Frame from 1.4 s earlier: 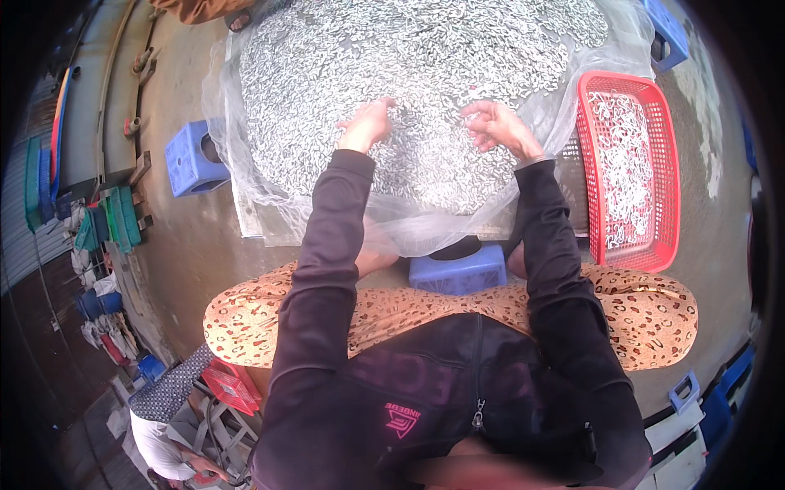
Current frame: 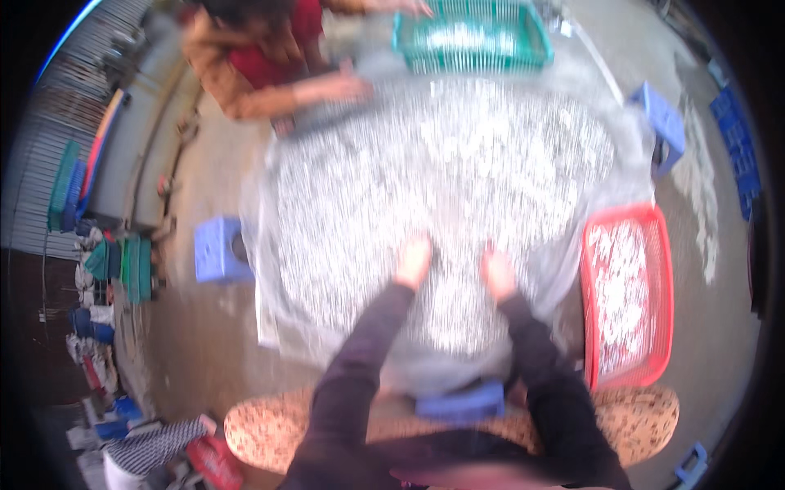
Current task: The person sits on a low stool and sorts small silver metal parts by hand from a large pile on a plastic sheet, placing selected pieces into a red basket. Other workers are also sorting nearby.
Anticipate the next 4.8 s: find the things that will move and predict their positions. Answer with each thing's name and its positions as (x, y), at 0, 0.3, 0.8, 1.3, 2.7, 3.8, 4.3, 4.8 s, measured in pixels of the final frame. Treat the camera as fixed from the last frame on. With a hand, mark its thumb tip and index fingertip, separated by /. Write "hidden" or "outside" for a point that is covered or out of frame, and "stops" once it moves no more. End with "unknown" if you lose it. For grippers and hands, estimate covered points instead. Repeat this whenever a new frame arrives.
handful of silver metal hooks: hidden hidden (491, 256) (488, 259) hidden (480, 276) (467, 278) (507, 276)
left hand: (421, 249)/(422, 236) (419, 252)/(422, 245) (432, 249)/(425, 246) (435, 245)/(429, 247) (493, 259)/(499, 234) (430, 256)/(432, 258) (406, 237)/(411, 242) (417, 225)/(426, 223)
right hand: (486, 260)/(489, 247) (475, 264)/(478, 269) (491, 262)/(485, 249) (483, 273)/(476, 257) (531, 243)/(548, 225) (475, 274)/(477, 278) (464, 281)/(468, 283) (505, 263)/(497, 253)

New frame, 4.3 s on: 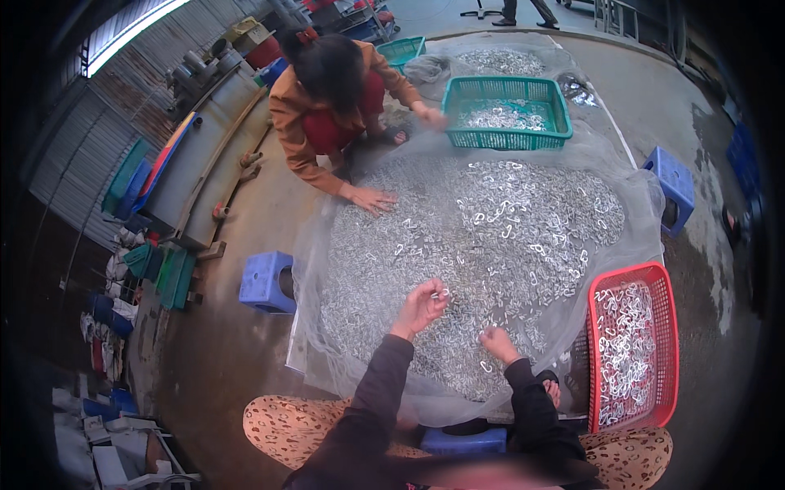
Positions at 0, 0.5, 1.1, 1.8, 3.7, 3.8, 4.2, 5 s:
handful of silver metal hooks: (486, 333) (518, 328) (542, 329) (518, 335) (551, 325) (550, 322) (532, 323) (630, 301)
small silver metal hook: hidden hidden (490, 321) (447, 306) hidden hidden hidden hidden
left hand: (434, 286)/(438, 291) (444, 278)/(453, 278) (492, 330)/(491, 321) (448, 292)/(453, 295) (458, 315)/(450, 310) (454, 312)/(446, 306) (451, 298)/(441, 293) (479, 271)/(468, 251)
right hand: (482, 336)/(486, 338) (517, 316)/(511, 308) (541, 316)/(534, 321) (511, 330)/(512, 333) (561, 301)/(552, 290) (560, 299)/(550, 286) (534, 322)/(526, 285) (626, 299)/(644, 298)

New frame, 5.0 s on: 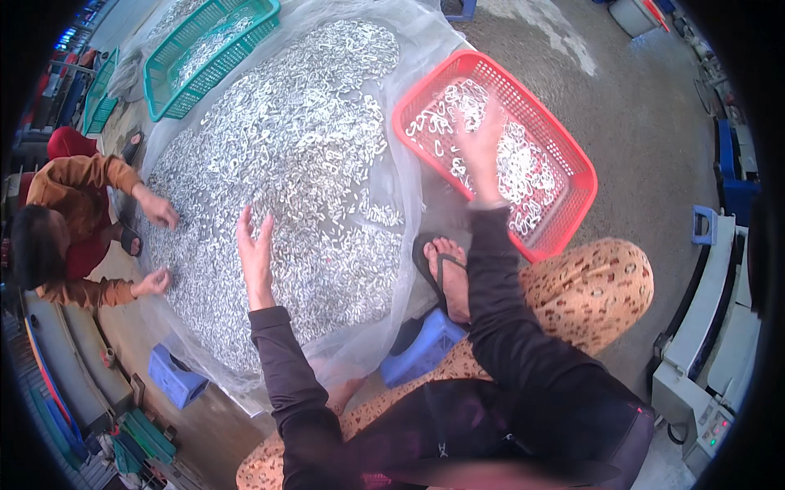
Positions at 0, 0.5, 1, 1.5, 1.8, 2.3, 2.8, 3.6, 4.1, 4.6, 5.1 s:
tangled cluster of silver hooks: hidden hidden (314, 241) (301, 257) (305, 255) (335, 239) (314, 256) (295, 255) (302, 255) (297, 256) (312, 250)
left hand: (269, 219)/(247, 207) (304, 181)/(261, 192) (313, 254)/(306, 241) (284, 266)/(286, 260) (286, 262)/(293, 254) (322, 236)/(316, 231) (301, 262)/(295, 253) (275, 261)/(269, 256) (275, 267)/(274, 255) (289, 267)/(285, 263) (308, 271)/(302, 266)
right hand: (451, 113)/(475, 96) (338, 143)/(349, 124) (318, 241)/(312, 225) (313, 228)/(315, 228) (311, 242)/(306, 235) (337, 238)/(328, 223) (322, 244)/(320, 241) (309, 234)/(306, 231) (309, 224)/(303, 231) (302, 243)/(301, 240) (316, 239)/(321, 240)

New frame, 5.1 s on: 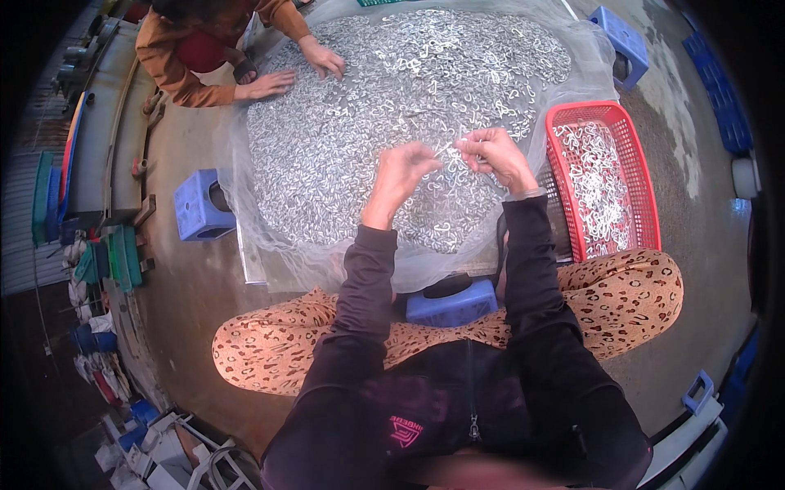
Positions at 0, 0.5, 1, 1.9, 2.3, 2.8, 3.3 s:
tangled cluster of silver hooks: (448, 149) (449, 140) (455, 137) (433, 138) (428, 149) (451, 146) hidden
left hand: (434, 162)/(430, 157) (440, 145)/(437, 137) (443, 144)/(443, 136) (422, 140)/(417, 139) (420, 145)/(416, 150) (444, 146)/(442, 154) (430, 113)/(424, 104)
right hand: (457, 144)/(458, 148) (453, 128)/(453, 130) (463, 124)/(461, 123) (450, 138)/(441, 122) (441, 152)/(438, 145) (458, 142)/(456, 138) (456, 117)/(455, 109)

